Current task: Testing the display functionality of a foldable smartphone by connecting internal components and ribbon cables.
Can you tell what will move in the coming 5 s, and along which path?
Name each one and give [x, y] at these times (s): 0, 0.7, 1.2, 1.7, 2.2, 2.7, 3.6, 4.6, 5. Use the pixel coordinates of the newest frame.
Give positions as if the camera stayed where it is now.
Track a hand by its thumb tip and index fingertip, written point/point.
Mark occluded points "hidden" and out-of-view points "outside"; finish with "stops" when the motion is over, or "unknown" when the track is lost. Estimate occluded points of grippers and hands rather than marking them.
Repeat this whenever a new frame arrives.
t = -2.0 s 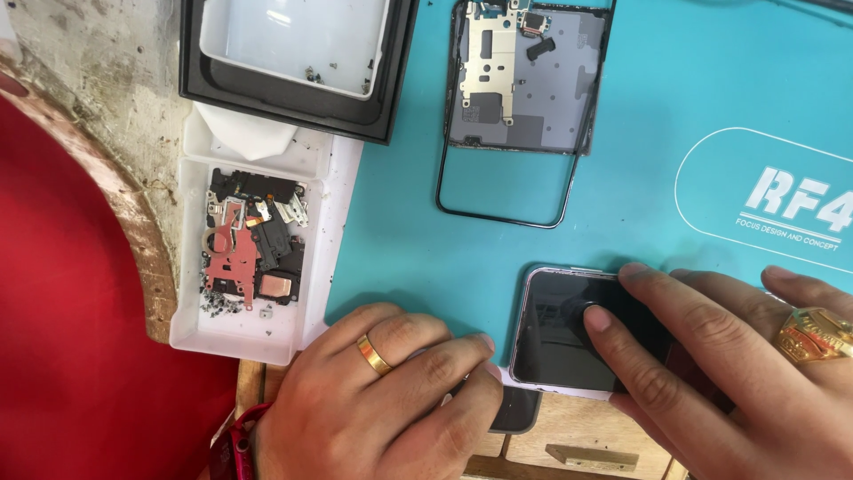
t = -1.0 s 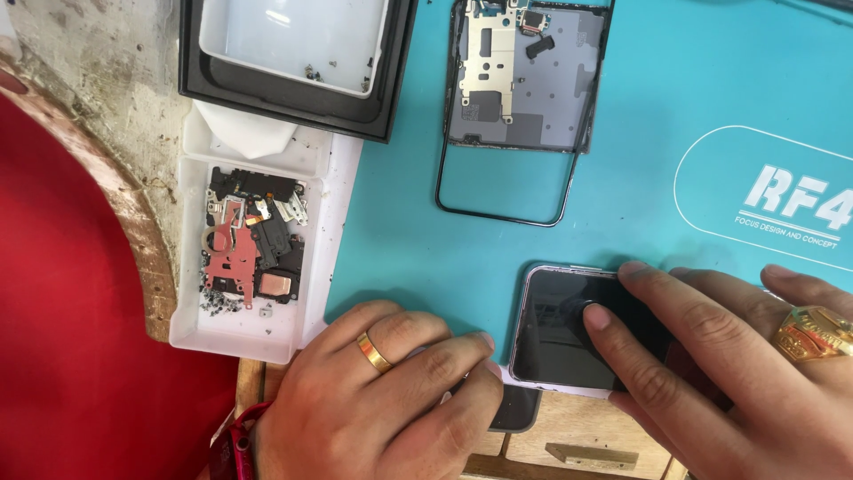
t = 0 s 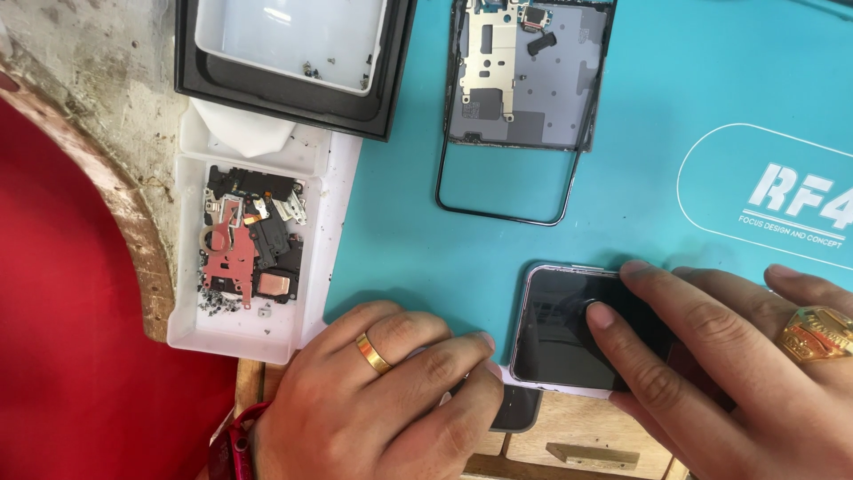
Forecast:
left hand: [481, 353]/[481, 381] [497, 404]/[529, 360] [479, 387]/[533, 350] [469, 384]/[530, 345] [453, 365]/[479, 385] [452, 369]/[485, 382] [453, 367]/[485, 378] [478, 385]/[532, 341] [468, 383]/[531, 349]
right hand: [611, 383]/[599, 306] [607, 382]/[598, 307] [605, 385]/[598, 307] [606, 384]/[598, 307] [609, 380]/[597, 306] [607, 377]/[600, 305] [609, 378]/[596, 305] [612, 379]/[601, 301] outside/[839, 282]

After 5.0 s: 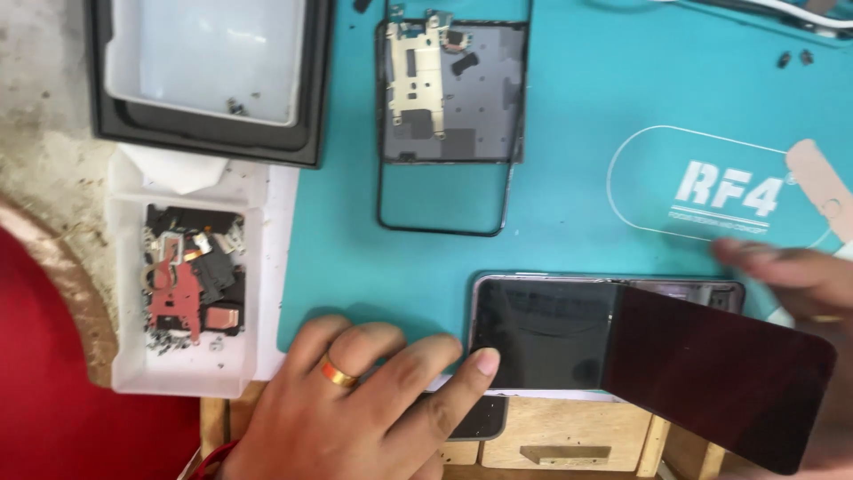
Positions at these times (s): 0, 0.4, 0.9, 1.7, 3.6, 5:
left hand: [428, 396]/[487, 356] [416, 398]/[496, 354] [412, 403]/[490, 357] [410, 407]/[490, 355] [436, 415]/[489, 363] [456, 419]/[494, 362]
right hand: outside/[769, 266] [642, 432]/outside [625, 417]/outside [634, 420]/[698, 286] unknown

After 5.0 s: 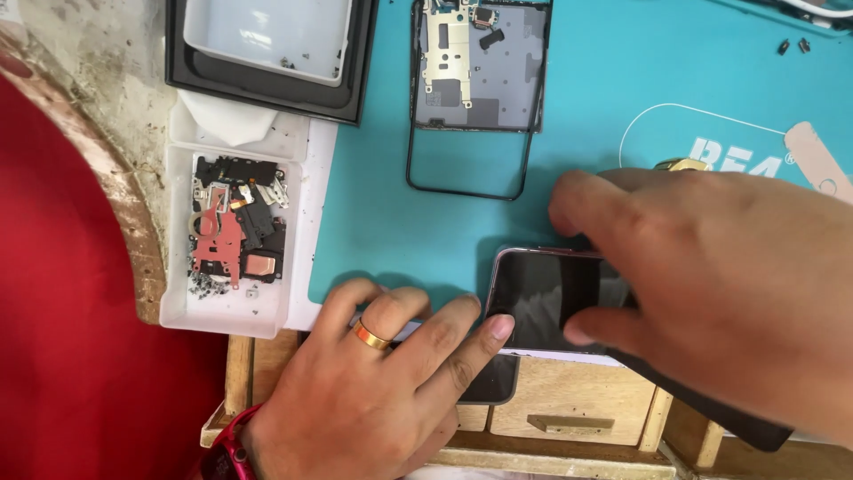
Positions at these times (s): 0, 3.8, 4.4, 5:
foldable smartphone with loose display: [593, 301] [688, 412] [673, 406] [669, 401]
left hand: [462, 374]/[500, 319] [722, 326]/[704, 332] [703, 316]/[688, 325] [699, 316]/[703, 313]

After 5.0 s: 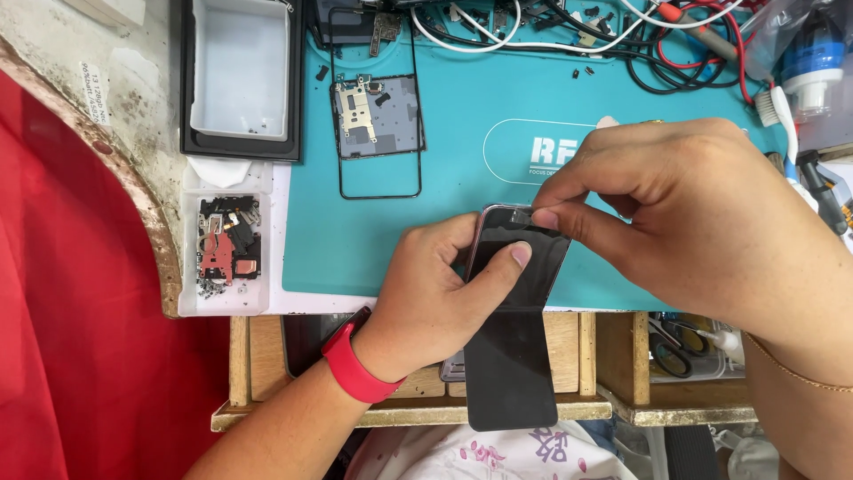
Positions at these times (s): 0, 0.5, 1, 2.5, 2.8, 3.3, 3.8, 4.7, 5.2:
foldable smartphone with loose display: [512, 304] [514, 303] [519, 311] [596, 195] [593, 221] [577, 232] [582, 263] [582, 260] [590, 250]
left hand: [519, 246]/[531, 248] [518, 242]/[530, 245] [526, 249]/[529, 259] [470, 212]/[445, 152] [555, 302]/[526, 166] [562, 294]/[529, 161] [576, 333]/[538, 225] [572, 314]/[539, 225] [543, 270]/[542, 188]
right hand: [543, 212]/[546, 224] [550, 207]/[561, 161] [546, 237]/[526, 222] [761, 221]/[714, 192] [752, 182]/[670, 161] [683, 225]/[637, 152] [649, 276]/[656, 275] [630, 274]/[668, 257] [633, 284]/[673, 244]

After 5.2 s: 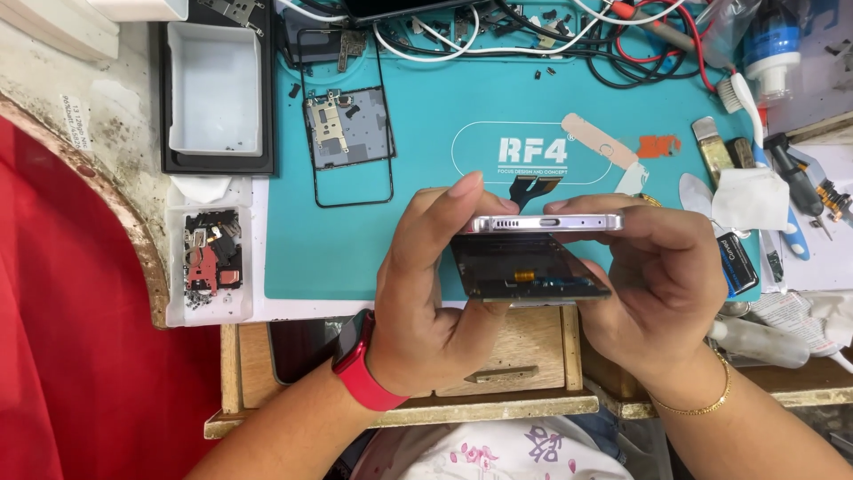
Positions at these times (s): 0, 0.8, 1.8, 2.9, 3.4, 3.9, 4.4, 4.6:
foldable smartphone with loose display: [537, 243] [542, 255] [548, 264] [551, 272] [551, 276] [553, 280] [540, 281] [532, 289]
metal tweezers: hidden [633, 209] hidden [630, 307] [631, 310] [643, 319] [756, 187] [634, 176]
left hand: [495, 264]/[475, 185] [502, 271]/[493, 222] [497, 261]/[503, 237] [476, 275]/[513, 266] [488, 265]/[512, 277] [502, 274]/[517, 287] [500, 297]/[512, 310] [521, 319]/[523, 328]
right hand: [583, 273]/[620, 233] [659, 219]/[650, 201] outside [734, 356]/[712, 282] [722, 357]/[713, 293] [719, 378]/[709, 292] [830, 221]/[820, 187] [669, 184]/[659, 175]

